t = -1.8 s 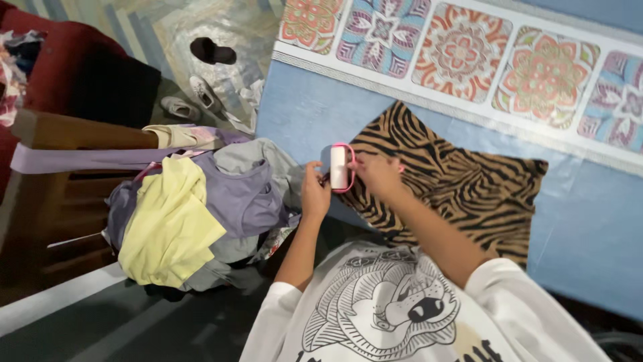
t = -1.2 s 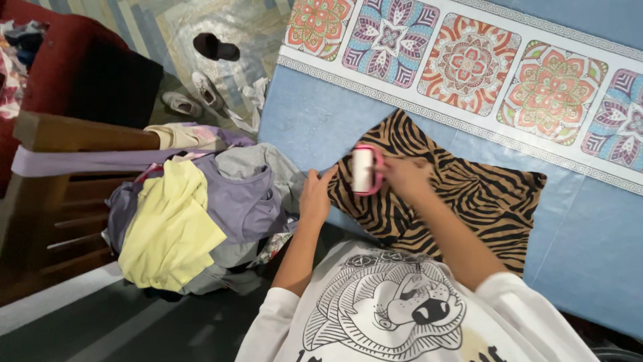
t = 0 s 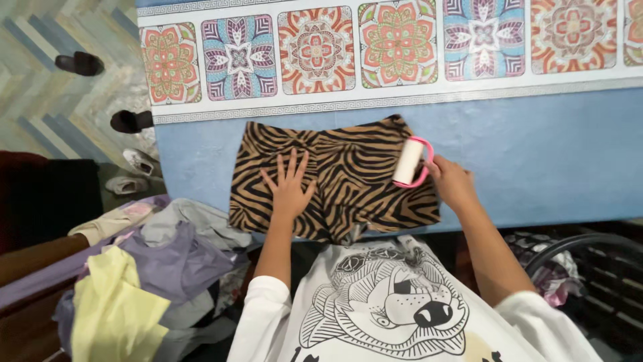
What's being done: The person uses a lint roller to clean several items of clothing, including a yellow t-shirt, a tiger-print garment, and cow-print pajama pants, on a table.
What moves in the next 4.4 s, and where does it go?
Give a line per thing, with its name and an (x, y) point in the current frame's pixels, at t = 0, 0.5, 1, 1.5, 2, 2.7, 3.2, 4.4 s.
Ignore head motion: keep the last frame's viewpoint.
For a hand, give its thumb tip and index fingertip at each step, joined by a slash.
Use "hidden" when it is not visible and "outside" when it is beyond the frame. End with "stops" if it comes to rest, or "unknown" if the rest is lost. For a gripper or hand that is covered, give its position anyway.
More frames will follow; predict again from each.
pink lint roller: (416, 164) (363, 191) (497, 123) (424, 150) (416, 173) (439, 212) (400, 168) (441, 173)
tiger-print shorts: (334, 181) (324, 175) (350, 172) (347, 173) (360, 170) (350, 167) (350, 167) (360, 171)
left hand: (316, 182)/(307, 154) (346, 222)/(332, 184) (375, 184)/(372, 155) (396, 163)/(404, 133) (358, 175)/(366, 146) (327, 192)/(338, 158) (377, 214)/(364, 167) (364, 198)/(353, 187)
right hand: (427, 162)/(430, 166) (367, 191)/(372, 184) (482, 143)/(492, 142) (443, 163)/(447, 152) (434, 180)/(428, 180) (446, 214)/(452, 212) (404, 167)/(410, 166) (456, 166)/(461, 170)

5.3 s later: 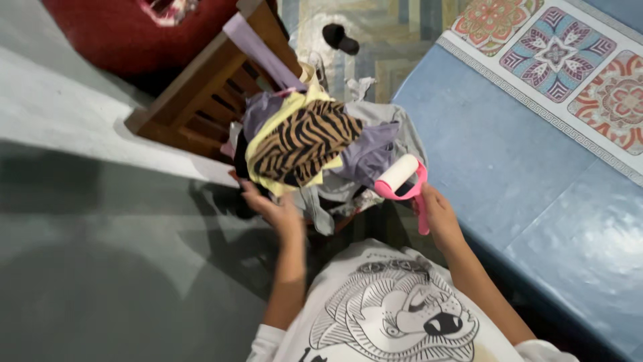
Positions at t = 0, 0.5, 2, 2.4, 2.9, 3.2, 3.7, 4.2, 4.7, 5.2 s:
pink lint roller: (405, 184) (584, 261) outside outside outside outside outside (560, 239) (553, 189) (553, 189)
cow-print pajama pants: hidden hidden outside outside outside outside (507, 316) (419, 202) (417, 207) (457, 221)
left hand: (284, 188)/(243, 183) (445, 237)/(451, 214) outside outside outside outside (475, 282)/(481, 261) (395, 189)/(415, 191) (406, 214)/(417, 195) (432, 228)/(458, 186)
right hand: (427, 188)/(416, 202) (515, 283)/(505, 282) outside outside outside outside outside (527, 243)/(523, 247) (447, 208)/(437, 199) (450, 232)/(453, 217)

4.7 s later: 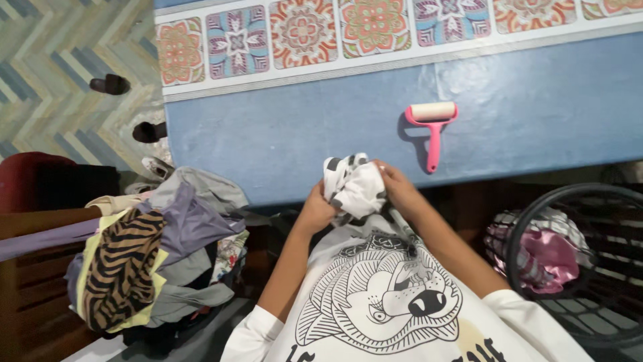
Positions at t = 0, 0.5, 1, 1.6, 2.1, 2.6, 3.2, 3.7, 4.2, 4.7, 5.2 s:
pink lint roller: (433, 123) (433, 123) (433, 123) (433, 123) (433, 123) (433, 123) (433, 123) (433, 123) (433, 123) (433, 123) (528, 154)
cow-print pajama pants: (354, 188) (386, 188) (365, 183) (359, 220) (357, 194) (342, 195) (339, 192) (326, 116) (343, 149) (341, 143) (358, 150)
left hand: (351, 202)/(345, 176) (374, 206)/(362, 154) (346, 184)/(352, 164) (309, 257)/(311, 241) (339, 190)/(336, 181) (290, 206)/(290, 199) (274, 193)/(273, 195) (276, 94)/(255, 79) (327, 149)/(314, 117) (396, 180)/(407, 150) (424, 166)/(427, 161)
right hand: (375, 169)/(362, 167) (389, 200)/(379, 188) (395, 209)/(394, 193) (429, 179)/(420, 172) (363, 157)/(366, 125) (389, 146)/(383, 139) (402, 153)/(390, 147) (377, 43)/(366, 21) (357, 132)/(360, 105) (478, 175)/(500, 165) (444, 186)/(452, 185)

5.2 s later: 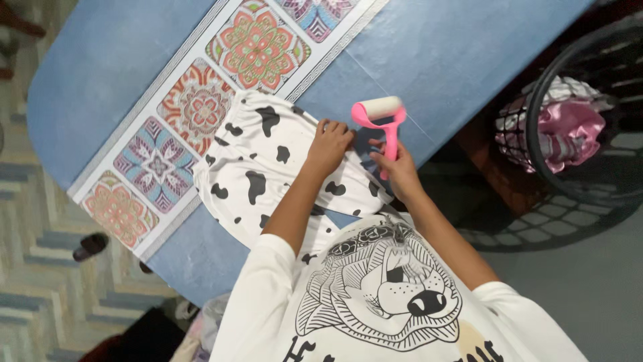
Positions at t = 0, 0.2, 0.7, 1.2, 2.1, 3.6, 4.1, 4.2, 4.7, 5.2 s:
pink lint roller: (382, 118) (379, 119) (436, 186) (505, 147) (252, 134) (267, 172) (304, 190) (326, 204) (316, 141) (330, 148)
cow-print pajama pants: (281, 169) (283, 166) (286, 178) (301, 171) (297, 177) stops
left hand: (349, 143)/(350, 137) (356, 136)/(356, 130) (355, 128)/(349, 124) (370, 148)/(361, 119) (256, 153)/(247, 128) (272, 196)/(265, 175) (302, 176)/(298, 150) (299, 178)/(294, 154) (303, 165)/(284, 134) (288, 159)/(268, 136)
right hand: (373, 154)/(379, 147) (372, 152)/(382, 149) (449, 211)/(443, 196) (483, 177)/(493, 170) (283, 135)/(298, 140) (300, 168)/(312, 172) (335, 189)/(347, 198) (352, 201)/(364, 208) (342, 141)/(350, 145) (376, 147)/(390, 156)

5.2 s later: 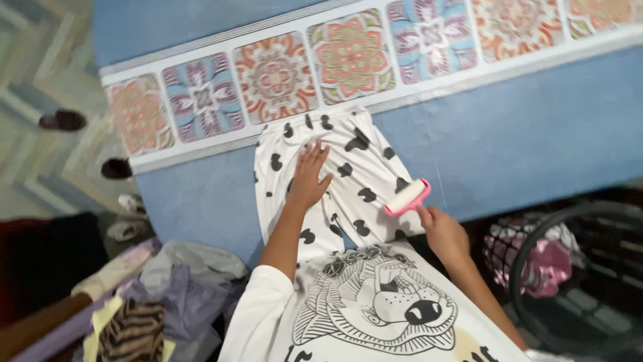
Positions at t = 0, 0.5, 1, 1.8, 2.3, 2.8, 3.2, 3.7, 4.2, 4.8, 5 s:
pink lint roller: (410, 200) (265, 148) (267, 154) (251, 221) (250, 220) (306, 204) (325, 105) outside (293, 48) (270, 89) (257, 99)
cow-print pajama pants: (330, 186) (326, 172) (320, 168) (315, 173) (306, 175) (299, 178) (325, 131) (335, 64) (328, 48) stops
left hand: (331, 176)/(326, 148) (255, 174)/(249, 176) (259, 187)/(238, 181) (229, 218)/(222, 218) (214, 220)/(207, 219) (247, 224)/(230, 202) (298, 129)/(282, 104) (288, 30)/(277, 0) (259, 100)/(235, 78) (245, 121)/(221, 90) (247, 145)/(224, 111)
right hand: (419, 208)/(424, 221) (276, 153)/(289, 150) (279, 156)/(291, 152) (256, 224)/(270, 218) (255, 223)/(271, 217) (318, 215)/(318, 197) (338, 116)/(335, 91) (341, 5)/outside (305, 63)/(308, 52) (279, 104)/(288, 94) (263, 111)/(272, 107)

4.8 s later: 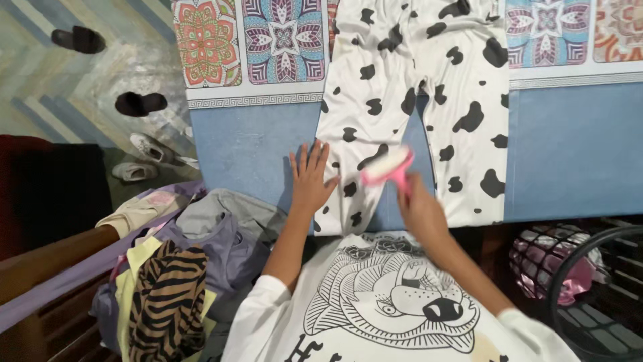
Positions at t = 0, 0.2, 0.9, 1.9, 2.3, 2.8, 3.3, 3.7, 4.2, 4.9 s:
pink lint roller: (390, 169) (366, 169) (361, 181) (335, 217) (480, 230) (487, 171) (528, 221) (544, 159) (532, 114) (494, 144)
left hand: (339, 178)/(326, 144) (334, 202)/(322, 164) (333, 198)/(330, 163) (310, 239)/(302, 199) (382, 219)/(397, 196) (447, 211)/(450, 171) (455, 203)/(452, 159) (460, 209)/(471, 173) (470, 160)/(470, 119) (466, 253)/(461, 244)
right hand: (398, 190)/(407, 179) (373, 186)/(381, 180) (377, 205)/(384, 194) (353, 236)/(355, 225) (479, 249)/(483, 246) (491, 186)/(496, 176) (534, 236)/(537, 236) (539, 189)/(540, 182) (533, 136)/(535, 130) (497, 159)/(502, 163)

